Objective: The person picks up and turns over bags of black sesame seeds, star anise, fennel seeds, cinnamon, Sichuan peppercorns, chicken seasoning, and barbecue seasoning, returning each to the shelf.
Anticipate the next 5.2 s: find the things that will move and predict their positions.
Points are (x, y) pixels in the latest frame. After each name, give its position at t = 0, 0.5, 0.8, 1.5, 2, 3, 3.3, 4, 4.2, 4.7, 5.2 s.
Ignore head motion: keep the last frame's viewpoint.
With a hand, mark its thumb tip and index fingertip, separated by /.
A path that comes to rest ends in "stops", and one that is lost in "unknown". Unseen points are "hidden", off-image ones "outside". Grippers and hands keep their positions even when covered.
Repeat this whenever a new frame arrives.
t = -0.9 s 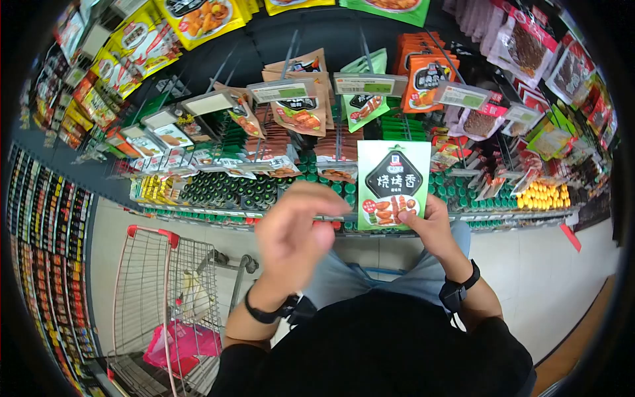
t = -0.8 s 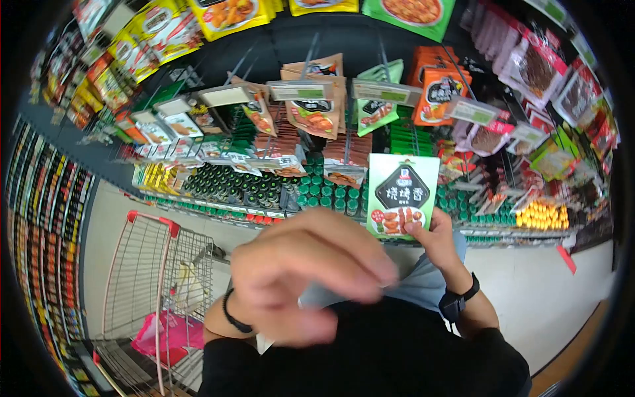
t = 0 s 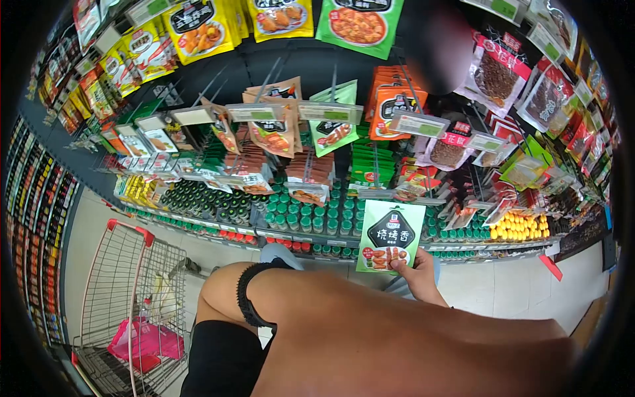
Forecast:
light green barbecue seasoning packet: (391, 237) (398, 239) (395, 234) (410, 198) (374, 171) (395, 188) stops
left hand: (521, 366)/(533, 326) (466, 381)/(565, 303) (400, 361)/(537, 311) (434, 323)/(447, 316) (390, 235)/(379, 191) (383, 235)/(384, 214) (383, 238)/(383, 216) (381, 241)/(382, 218) (380, 240)/(381, 217) (380, 243)/(382, 211) (379, 239)/(378, 208)
right hand: (394, 262)/(394, 253) (400, 262)/(400, 254) (398, 257)/(398, 248) (412, 228)/(414, 213) (390, 246)/(397, 203) (417, 218)/(415, 209) stops

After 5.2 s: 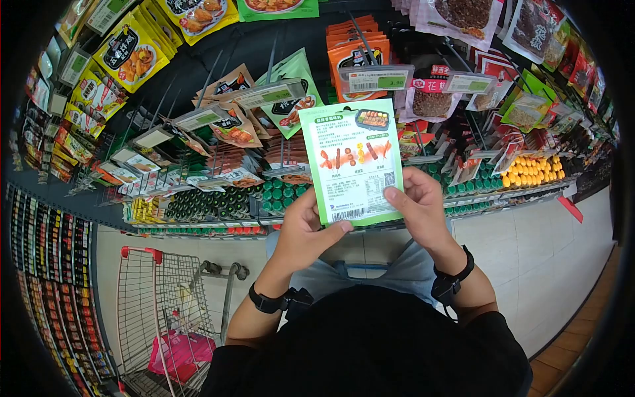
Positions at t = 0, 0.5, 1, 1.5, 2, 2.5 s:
light green barbecue seasoning packet: (353, 164) (353, 160) (352, 160) (351, 175) (332, 202) (292, 200)
left hand: (349, 224)/(344, 188) (344, 216)/(336, 181) (338, 208)/(334, 180) (330, 208)/(332, 184) (326, 195)/(340, 185) (280, 207)/(261, 182)
right hand: (387, 192)/(385, 181) (382, 208)/(384, 166) (382, 207)/(385, 168) (407, 185)/(385, 169) (344, 178)/(349, 168) (308, 113)/(318, 90)

